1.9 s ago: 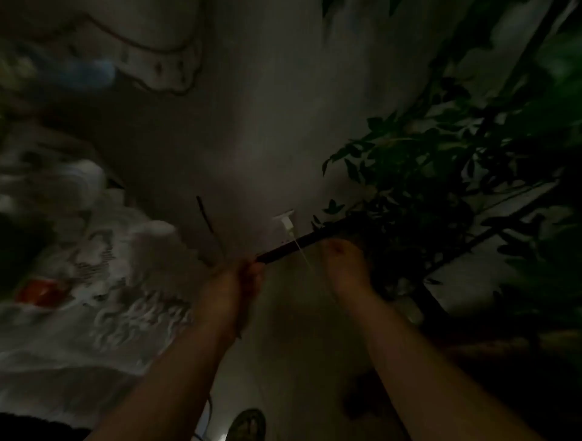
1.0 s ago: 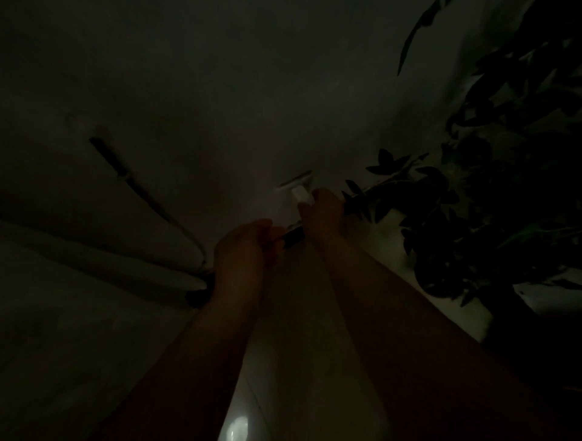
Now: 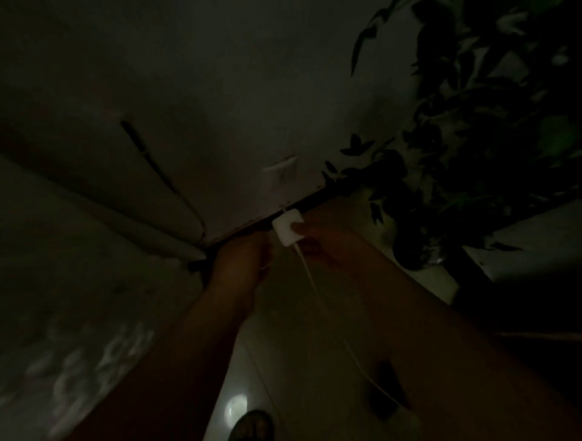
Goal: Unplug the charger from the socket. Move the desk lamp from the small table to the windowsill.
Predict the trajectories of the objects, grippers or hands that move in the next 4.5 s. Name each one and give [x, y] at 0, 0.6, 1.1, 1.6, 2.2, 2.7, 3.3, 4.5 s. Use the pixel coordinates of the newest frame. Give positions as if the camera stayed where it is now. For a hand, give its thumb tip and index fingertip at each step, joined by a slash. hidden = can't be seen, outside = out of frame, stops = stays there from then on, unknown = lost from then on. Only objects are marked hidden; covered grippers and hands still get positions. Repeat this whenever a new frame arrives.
white charger with cable: [288, 227] [304, 345] outside hidden hidden hidden hidden hidden
left hand: [267, 235]/[271, 238] [281, 307]/[300, 307] outside/[343, 423] outside unknown
right hand: [290, 227]/[291, 233] [308, 360]/[296, 338] outside outside outside outside outside outside

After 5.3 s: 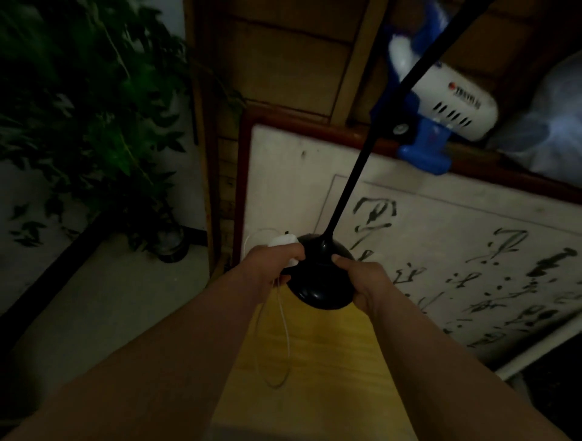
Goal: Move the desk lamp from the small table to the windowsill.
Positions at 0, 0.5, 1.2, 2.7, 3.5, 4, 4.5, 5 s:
white charger with cable: [284, 244] [299, 151] outside hidden hidden hidden hidden hidden
black gooseneck desk lamp: [321, 272] [350, 200] [449, 82] hidden hidden hidden hidden hidden
left hand: [305, 256]/[299, 255] [331, 159]/[312, 163] outside/[371, 11] unknown
right hand: [330, 258]/[336, 265] [355, 179]/[363, 200] [447, 41]/[447, 103] unknown

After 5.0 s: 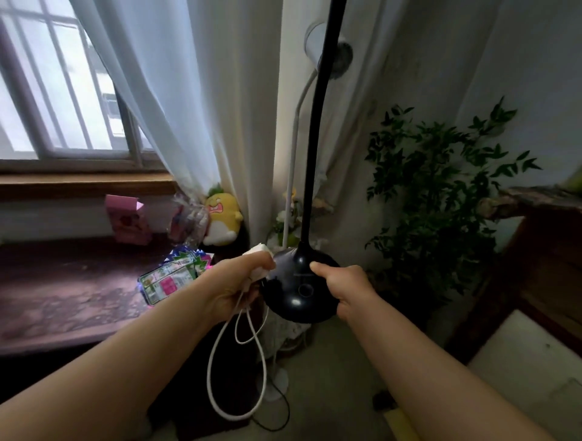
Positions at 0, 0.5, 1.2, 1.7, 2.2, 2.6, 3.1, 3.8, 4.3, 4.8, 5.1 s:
white charger with cable: [258, 256] [196, 262] outside outside outside outside outside outside outside outside outside
black gooseneck desk lamp: [300, 285] [241, 292] outside outside outside outside outside outside outside outside [17, 227]
left hand: [275, 268]/[272, 266] [212, 273]/[219, 270] outside outside outside outside outside outside outside outside [7, 222]/[4, 220]
right hand: [304, 263]/[321, 273] [248, 264]/[266, 271] [3, 281]/[76, 284] outside outside outside outside unknown

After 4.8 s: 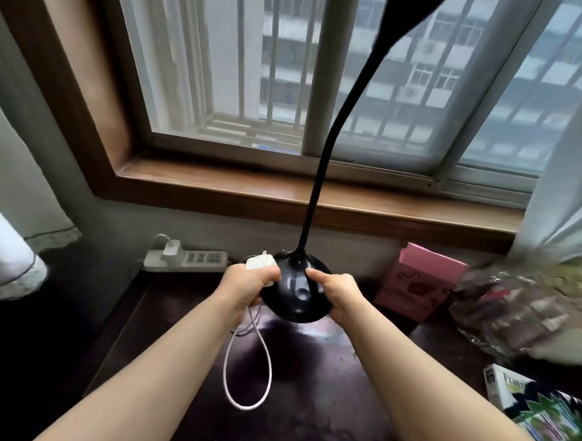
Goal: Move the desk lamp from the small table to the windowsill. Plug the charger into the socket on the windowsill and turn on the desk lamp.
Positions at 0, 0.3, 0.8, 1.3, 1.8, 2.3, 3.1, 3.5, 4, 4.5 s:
white charger with cable: [261, 264] [271, 265] [297, 287] [300, 288] [300, 281] [286, 281] [279, 269] [289, 247] [274, 249] [235, 253]
black gooseneck desk lamp: [296, 287] [302, 291] [324, 312] [326, 310] [324, 306] [326, 307] [321, 299] stops
left hand: [278, 275]/[275, 270] [286, 278]/[283, 273] [313, 295]/[311, 291] [314, 295]/[311, 292] [312, 288]/[308, 284] [302, 287]/[293, 287] [291, 290]/[283, 270] [244, 286]/[239, 295] [218, 279]/[224, 272] [169, 214]/[165, 216]
right hand: [300, 270]/[311, 279] [306, 273]/[322, 284] [327, 293]/[343, 303] [329, 292]/[343, 298] [327, 290]/[339, 299] [328, 288]/[341, 299] [276, 275]/[275, 274] [285, 250]/[287, 249] [272, 251]/[272, 252] [237, 257]/[236, 256]

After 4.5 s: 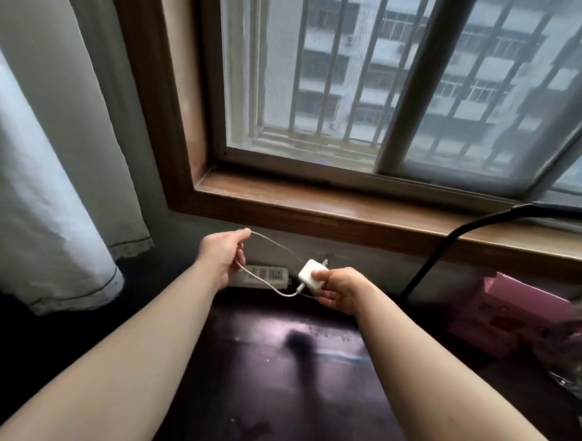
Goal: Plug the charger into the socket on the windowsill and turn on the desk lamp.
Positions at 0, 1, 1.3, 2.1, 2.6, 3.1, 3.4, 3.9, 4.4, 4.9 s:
white charger with cable: [313, 275] [272, 282] [274, 287] [275, 278] [267, 277] [261, 276] stops
left hand: [250, 231]/[247, 234] [215, 256]/[221, 256] [213, 259]/[219, 260] [193, 287]/[200, 282] [202, 300]/[211, 297] [209, 307]/[210, 301] [207, 306]/[211, 300] [210, 305]/[215, 302] [214, 307]/[218, 304] [217, 302]/[221, 299]
right hand: [311, 278]/[309, 277] [268, 283]/[272, 279] [272, 289]/[272, 287] [277, 273]/[280, 274] [270, 274]/[270, 265] [270, 272]/[264, 267] [269, 271]/[265, 268] [266, 268]/[263, 268] [267, 269]/[263, 269] [259, 276]/[261, 268]

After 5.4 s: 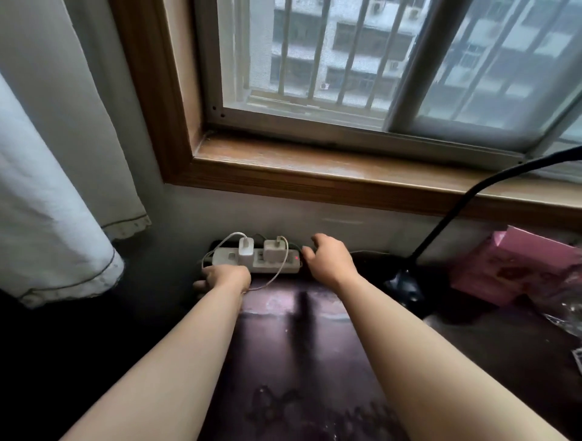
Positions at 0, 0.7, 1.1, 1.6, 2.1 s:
left hand: [238, 276]/[212, 281] [368, 326]/[365, 331] [402, 334]/[405, 337] [391, 313]/[390, 308] [396, 310]/[393, 302]
right hand: [305, 245]/[312, 240] [435, 315]/[429, 312] [458, 333]/[449, 324] [416, 318]/[415, 308] [419, 321]/[413, 311]

